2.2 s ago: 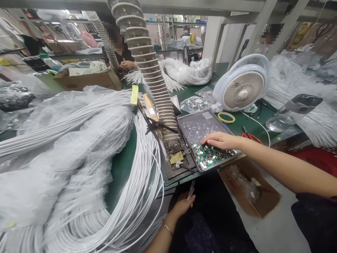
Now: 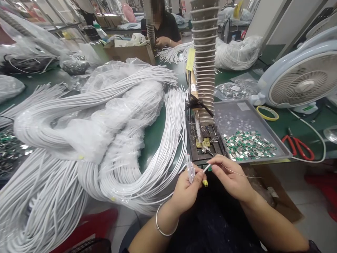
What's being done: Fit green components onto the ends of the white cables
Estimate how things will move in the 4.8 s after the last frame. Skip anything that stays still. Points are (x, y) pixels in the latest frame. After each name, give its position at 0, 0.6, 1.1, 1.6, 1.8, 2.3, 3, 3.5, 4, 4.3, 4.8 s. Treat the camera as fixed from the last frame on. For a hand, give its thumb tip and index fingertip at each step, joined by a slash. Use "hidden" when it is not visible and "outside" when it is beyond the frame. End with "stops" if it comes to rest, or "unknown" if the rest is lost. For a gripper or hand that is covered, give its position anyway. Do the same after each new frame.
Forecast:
bunch of white cables: (191, 171) (196, 171) (189, 166) (190, 167) (190, 166) (189, 162) (189, 158) (189, 155) (189, 155) (189, 155) (190, 158)
thin solder wire: (238, 174) (239, 178) (233, 173) (232, 174) (232, 175) (230, 173) (232, 174) (230, 170) stops
small green connector board: (210, 169) (209, 168) (208, 162) (206, 161) (206, 161) (205, 157) (205, 153) (205, 149) (205, 149) (204, 149) (205, 154)
left hand: (203, 172)/(204, 181) (208, 171)/(208, 176) (202, 163)/(202, 170) (204, 163)/(205, 172) (205, 164)/(204, 171) (202, 160)/(200, 168) (202, 156)/(200, 163) (202, 153)/(200, 159) (201, 152)/(200, 159) (202, 152)/(200, 158) (203, 156)/(202, 162)
right hand: (212, 166)/(208, 166) (212, 168)/(210, 173) (214, 161)/(211, 161) (210, 162)/(209, 164) (210, 161)/(209, 164) (221, 167)/(217, 161) (214, 164)/(208, 161) (212, 160)/(206, 157) (213, 160)/(207, 156) (212, 160)/(206, 156) (216, 163)/(209, 157)

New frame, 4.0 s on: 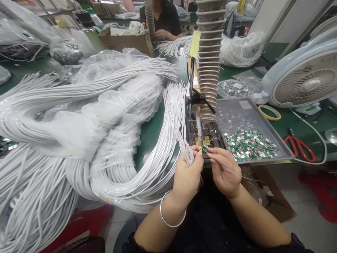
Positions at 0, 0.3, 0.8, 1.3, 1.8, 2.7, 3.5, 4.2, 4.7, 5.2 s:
bunch of white cables: (189, 154) (188, 154) (189, 157) (193, 161) (189, 157) (188, 151) (188, 154) (188, 153) (187, 152) (188, 155)
thin solder wire: (232, 171) (231, 172) (230, 172) (226, 171) (230, 168) (229, 164) (230, 166) stops
small green connector board: (205, 148) (205, 149) (205, 153) (207, 158) (203, 153) (202, 147) (202, 150) (205, 150) (204, 148) (204, 152)
left hand: (201, 152)/(200, 159) (202, 152)/(200, 158) (203, 156)/(201, 162) (205, 160)/(208, 163) (202, 157)/(201, 163) (199, 151)/(199, 156) (201, 154)/(201, 158) (201, 152)/(203, 158) (201, 150)/(203, 156) (201, 154)/(202, 158)

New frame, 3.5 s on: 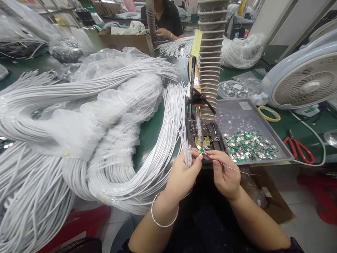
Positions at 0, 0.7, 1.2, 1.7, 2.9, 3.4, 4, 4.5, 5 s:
bunch of white cables: (187, 155) (188, 153) (187, 152) (188, 156) (192, 170) (189, 167) (188, 165) stops
thin solder wire: (230, 167) (231, 167) (230, 166) (230, 168) (261, 150) (258, 154) (233, 169) (230, 170) (230, 171)
small green connector board: hidden hidden hidden hidden hidden (236, 142) (208, 157) (205, 156) (205, 157)
left hand: (201, 155)/(201, 159) (201, 153)/(203, 159) (201, 151)/(203, 156) (201, 154)/(202, 159) (203, 171)/(204, 169) (203, 165)/(201, 168) (204, 160)/(202, 161) (202, 160)/(201, 166) (202, 161)/(202, 166)
right hand: (215, 161)/(208, 159) (215, 160)/(209, 158) (213, 158)/(207, 156) (214, 162)/(207, 159) (240, 143)/(237, 142) (240, 145)/(234, 142) (214, 161)/(211, 159) (209, 162)/(207, 158) (210, 162)/(208, 159)

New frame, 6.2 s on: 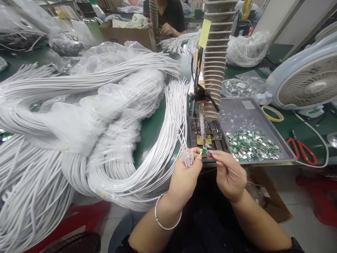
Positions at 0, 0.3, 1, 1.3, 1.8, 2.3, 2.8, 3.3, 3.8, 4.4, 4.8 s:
thin solder wire: (232, 171) (231, 170) (228, 167) (228, 167) (228, 167) (227, 171) (232, 165) (229, 163) (228, 162) (228, 163) (230, 167)
left hand: (202, 157)/(201, 160) (203, 154)/(203, 154) (202, 153)/(202, 155) (201, 152)/(203, 155) (204, 157)/(203, 162) (206, 160)/(204, 164) (203, 156)/(202, 158) (202, 152)/(202, 152) (201, 152)/(202, 151) (201, 153)/(202, 152) (203, 159)/(204, 161)
right hand: (218, 163)/(212, 158) (215, 160)/(208, 156) (214, 158)/(208, 154) (213, 158)/(207, 154) (218, 160)/(211, 154) (215, 161)/(208, 157) (219, 159)/(213, 156) (213, 157)/(208, 154) (213, 155)/(207, 153) (213, 157)/(207, 155) (214, 161)/(209, 159)

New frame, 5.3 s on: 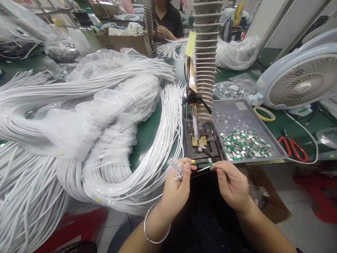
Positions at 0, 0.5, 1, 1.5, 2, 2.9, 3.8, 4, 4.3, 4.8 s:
bunch of white cables: (178, 172) (189, 173) (189, 170) (187, 173) (188, 171) (187, 168) (185, 166) (185, 166) (184, 165) (184, 162)
thin solder wire: (237, 179) (254, 152) (251, 154) (237, 169) (223, 165) (221, 164) (226, 168) (226, 169) (225, 171) (228, 174)
small green connector board: hidden hidden (231, 143) (216, 161) (204, 164) (202, 163) (203, 159) (202, 158) (201, 159) (201, 156)
left hand: (188, 163)/(194, 164) (205, 181)/(199, 177) (199, 173)/(199, 170) (200, 169)/(199, 172) (199, 168)/(201, 173) (201, 166)/(200, 171) (199, 162)/(201, 169) (199, 162)/(201, 168) (198, 162)/(199, 168) (197, 159)/(198, 164)
right hand: (219, 172)/(211, 167) (232, 144)/(229, 142) (234, 145)/(229, 141) (219, 162)/(215, 163) (205, 162)/(204, 168) (204, 161)/(203, 164) (207, 163)/(205, 160) (207, 164)/(204, 160) (207, 163)/(204, 161) (215, 168)/(213, 159)

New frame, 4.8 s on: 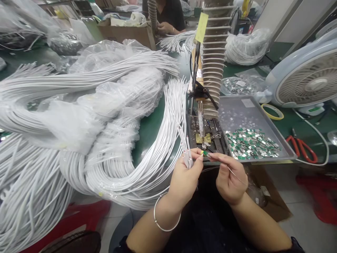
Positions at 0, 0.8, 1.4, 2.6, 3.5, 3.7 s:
bunch of white cables: (188, 159) (189, 152) (188, 150) (187, 155) (190, 154) (190, 152)
thin solder wire: (234, 174) (228, 166) (227, 165) (228, 164) (233, 163) (229, 162)
small green connector board: (205, 153) (206, 147) (206, 145) (206, 150) stops
left hand: (201, 156)/(203, 162) (203, 151)/(201, 155) (204, 148)/(200, 153) (203, 153)/(201, 157) stops
right hand: (220, 166)/(219, 158) (213, 158)/(207, 154) (212, 156)/(206, 152) (217, 157)/(210, 151) (219, 157)/(214, 150) (216, 157)/(211, 155)

